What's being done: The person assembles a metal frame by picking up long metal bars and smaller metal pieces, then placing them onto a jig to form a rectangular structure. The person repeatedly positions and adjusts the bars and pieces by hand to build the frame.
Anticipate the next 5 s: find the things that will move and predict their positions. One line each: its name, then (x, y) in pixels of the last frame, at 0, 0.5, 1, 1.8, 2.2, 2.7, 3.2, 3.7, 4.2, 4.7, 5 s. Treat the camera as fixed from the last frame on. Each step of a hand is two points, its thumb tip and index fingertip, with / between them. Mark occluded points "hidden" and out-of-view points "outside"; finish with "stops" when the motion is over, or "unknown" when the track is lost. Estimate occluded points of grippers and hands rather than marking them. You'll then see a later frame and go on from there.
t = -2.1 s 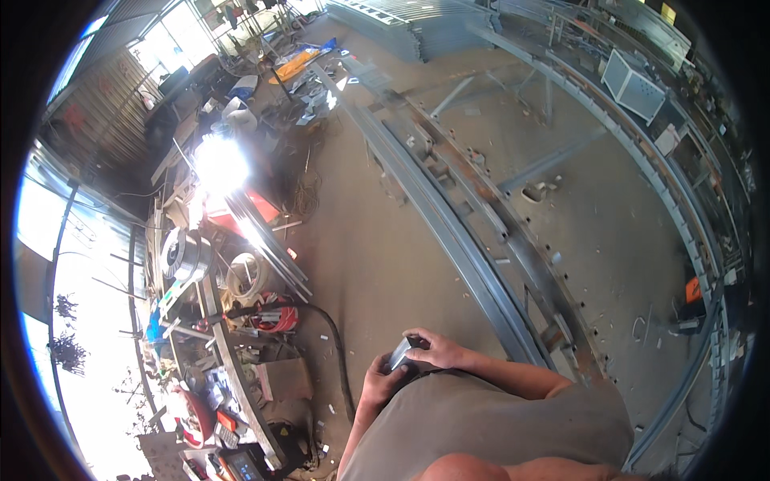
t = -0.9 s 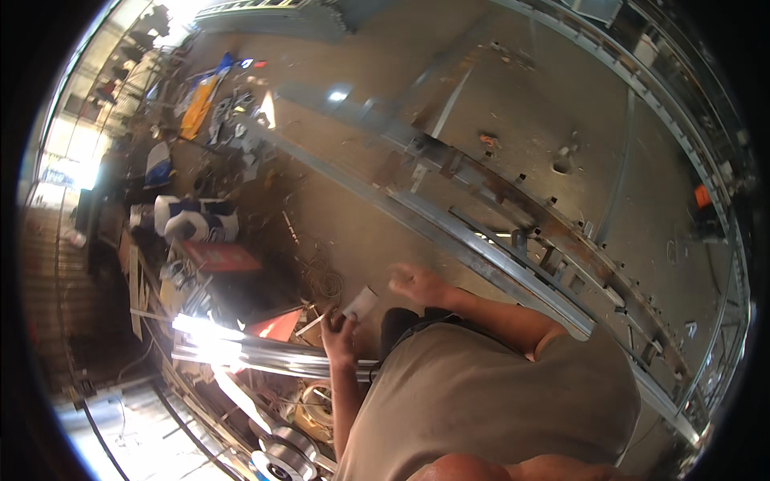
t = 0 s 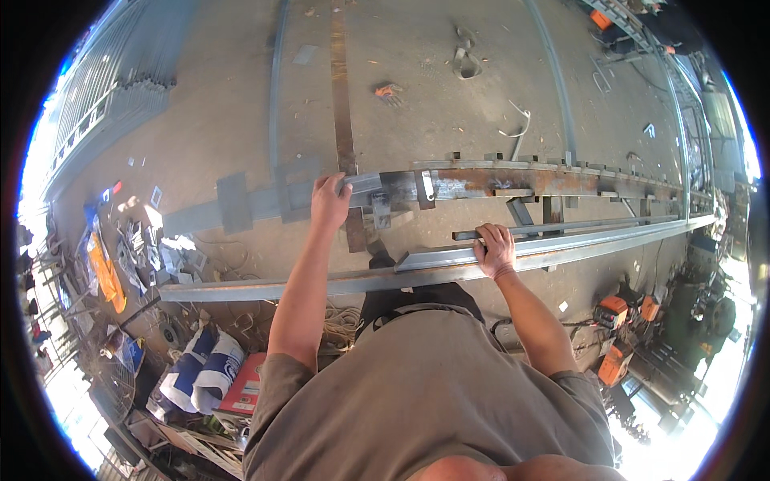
left hand: (349, 187)/(339, 171) (339, 200)/(346, 176) (336, 199)/(342, 175) (347, 197)/(355, 173) (350, 197)/(358, 174) (353, 200)/(346, 167) (355, 252)/(341, 234) (363, 299)/(348, 283) (375, 352)/(370, 347) (355, 357)/(352, 355) (353, 365)/(349, 359)
right hand: (476, 243)/(479, 229) (475, 244)/(478, 229) (474, 243)/(477, 230) (473, 242)/(476, 229) (475, 241)/(476, 229) (476, 242)/(477, 229) (476, 241)/(478, 228) (472, 232)/(475, 222) (473, 223)/(475, 215) (390, 229)/(392, 215) (328, 183)/(330, 190)

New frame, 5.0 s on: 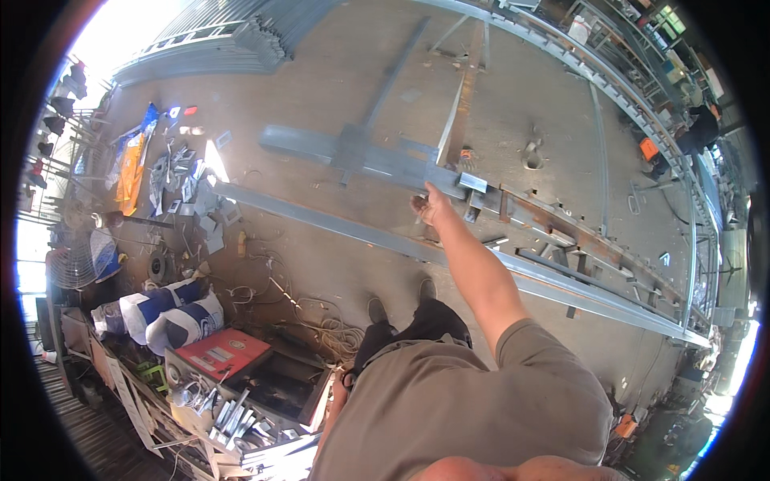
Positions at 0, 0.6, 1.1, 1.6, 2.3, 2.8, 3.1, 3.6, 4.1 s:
square metal plate with cutout: (413, 162) (489, 197) (552, 250) (554, 251) (561, 251) stops
left hand: (350, 372)/(347, 366) (348, 355)/(345, 352) (359, 338)/(354, 335) (365, 332)/(360, 329) (382, 343)/(376, 343) (365, 347)/(362, 346) (359, 352)/(356, 348) (365, 346)/(362, 348) (389, 348)/(379, 346)
right hand: (425, 180)/(422, 188) (496, 222)/(490, 226) (552, 275)/(557, 280) (553, 260)/(562, 262) (550, 245)/(560, 242) (442, 302)/(444, 299) (477, 332)/(476, 331) (471, 355)/(472, 358) (478, 363)/(478, 360)

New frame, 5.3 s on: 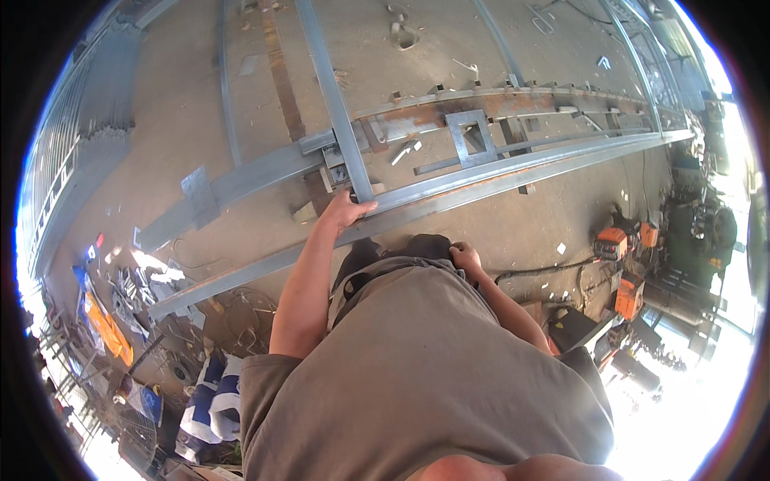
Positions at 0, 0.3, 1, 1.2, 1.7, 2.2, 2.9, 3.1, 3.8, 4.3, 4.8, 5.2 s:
galvanized crossbar tube: (325, 72) (325, 70) (323, 48) (321, 45) (319, 38) (324, 57) (326, 59) (324, 57) (317, 40) (325, 63) (334, 89) (317, 74)
left hand: (377, 205)/(357, 194) (375, 205)/(363, 194) (352, 196)/(350, 189) (349, 188)/(348, 184) (346, 177)/(349, 188) (350, 183)/(348, 186) (353, 189)/(351, 187) (353, 187)/(351, 184) (372, 203)/(362, 190) (357, 196)/(349, 193) (356, 196)/(346, 194) (337, 227)/(324, 222)
right hand: (451, 248)/(453, 246) (447, 249)/(448, 249) (444, 280)/(443, 277) (433, 296)/(431, 294) (432, 300)/(430, 299) (445, 296)/(445, 296) (452, 285)/(452, 285) (462, 254)/(460, 253) (377, 205)/(382, 186) (381, 214)/(388, 200) (380, 216)/(388, 201) (390, 204)/(390, 191)

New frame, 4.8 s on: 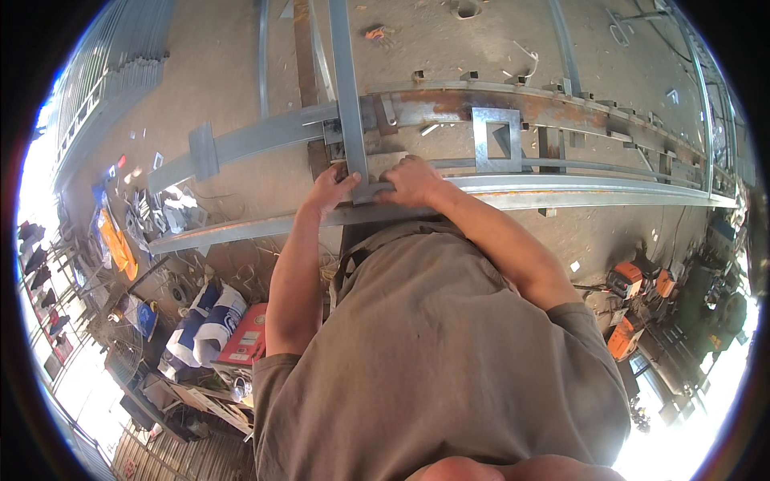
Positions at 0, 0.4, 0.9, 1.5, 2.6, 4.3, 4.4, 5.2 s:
galvanized crossbar tube: (343, 60) outside stops
left hand: (358, 174)/(351, 167) (330, 203)/(320, 194) (349, 299)/(350, 300) (310, 311)/(314, 307) (179, 293)/(184, 291) (167, 266)/(167, 265) stops
right hand: (377, 201)/(392, 184) (390, 191)/(395, 175) (347, 223)/(347, 212) (229, 284)/(229, 273) (172, 245)/(178, 236) (209, 212)/(215, 202) (211, 213)/(217, 203) (215, 229)/(223, 220)

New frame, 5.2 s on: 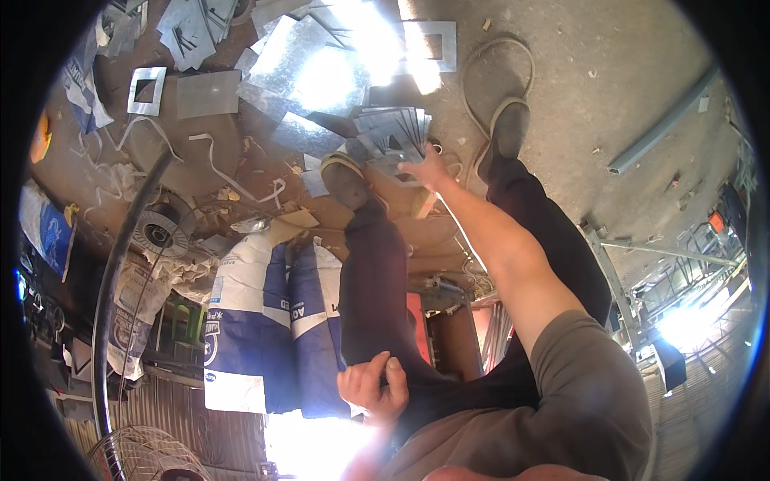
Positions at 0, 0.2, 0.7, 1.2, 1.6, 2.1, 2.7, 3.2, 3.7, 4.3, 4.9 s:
stack of square metal plates: (393, 139) (389, 146) (454, 308) hidden outside (594, 466) (589, 426) (606, 397) (620, 370) (631, 345) (633, 351)
left hand: (389, 360)/(385, 354) (386, 361)/(385, 356) (388, 351)/(364, 330) outside outside (591, 450)/(609, 431) (590, 409)/(587, 401) (605, 385)/(606, 376) (621, 356)/(627, 349) (632, 334)/(638, 329) (639, 339)/(648, 334)
right hand: (397, 163)/(413, 145) (395, 171)/(412, 156) (443, 284)/(445, 250) outside outside (574, 457)/(587, 439) (577, 419)/(580, 403) (598, 394)/(597, 383) (602, 374)/(602, 366) (602, 362)/(601, 357) (614, 346)/(614, 342)

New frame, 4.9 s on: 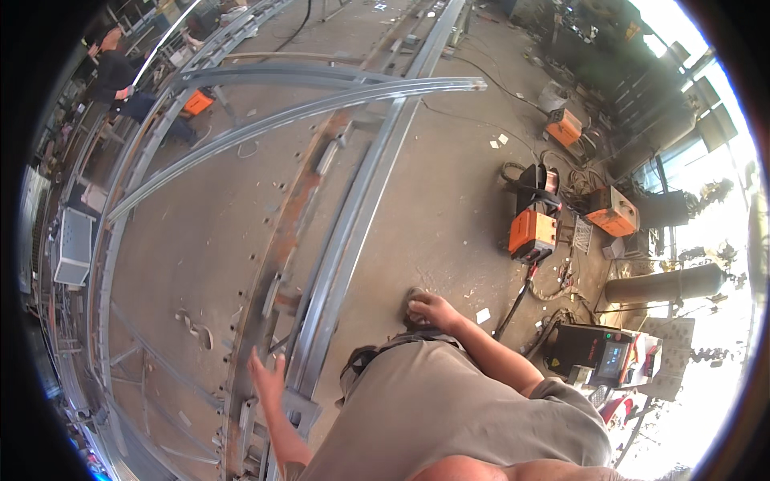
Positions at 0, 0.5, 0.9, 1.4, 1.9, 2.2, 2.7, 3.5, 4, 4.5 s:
long shiny metal bar: (283, 118) (283, 118) (267, 123) (306, 116) (358, 116) (378, 81) (397, 58) (412, 25) (406, 25) (389, 39)
left hand: (284, 361)/(255, 347) (310, 202)/(292, 202) (280, 141)/(282, 151) (276, 134)/(278, 138) (251, 112)/(263, 109) (291, 87)/(307, 86) (314, 115)/(321, 121) (377, 48)/(383, 55) (381, 46)/(387, 56) (395, 53)/(398, 60)
right hand: (412, 304)/(408, 301) (408, 146)/(408, 132) (385, 117)/(377, 99) (401, 102)/(397, 87) (457, 32)/(464, 33) (408, 35)/(407, 41) (408, 26)/(410, 31) (414, 11)/(421, 10) (409, 23)/(404, 16) (395, 51)/(383, 49)

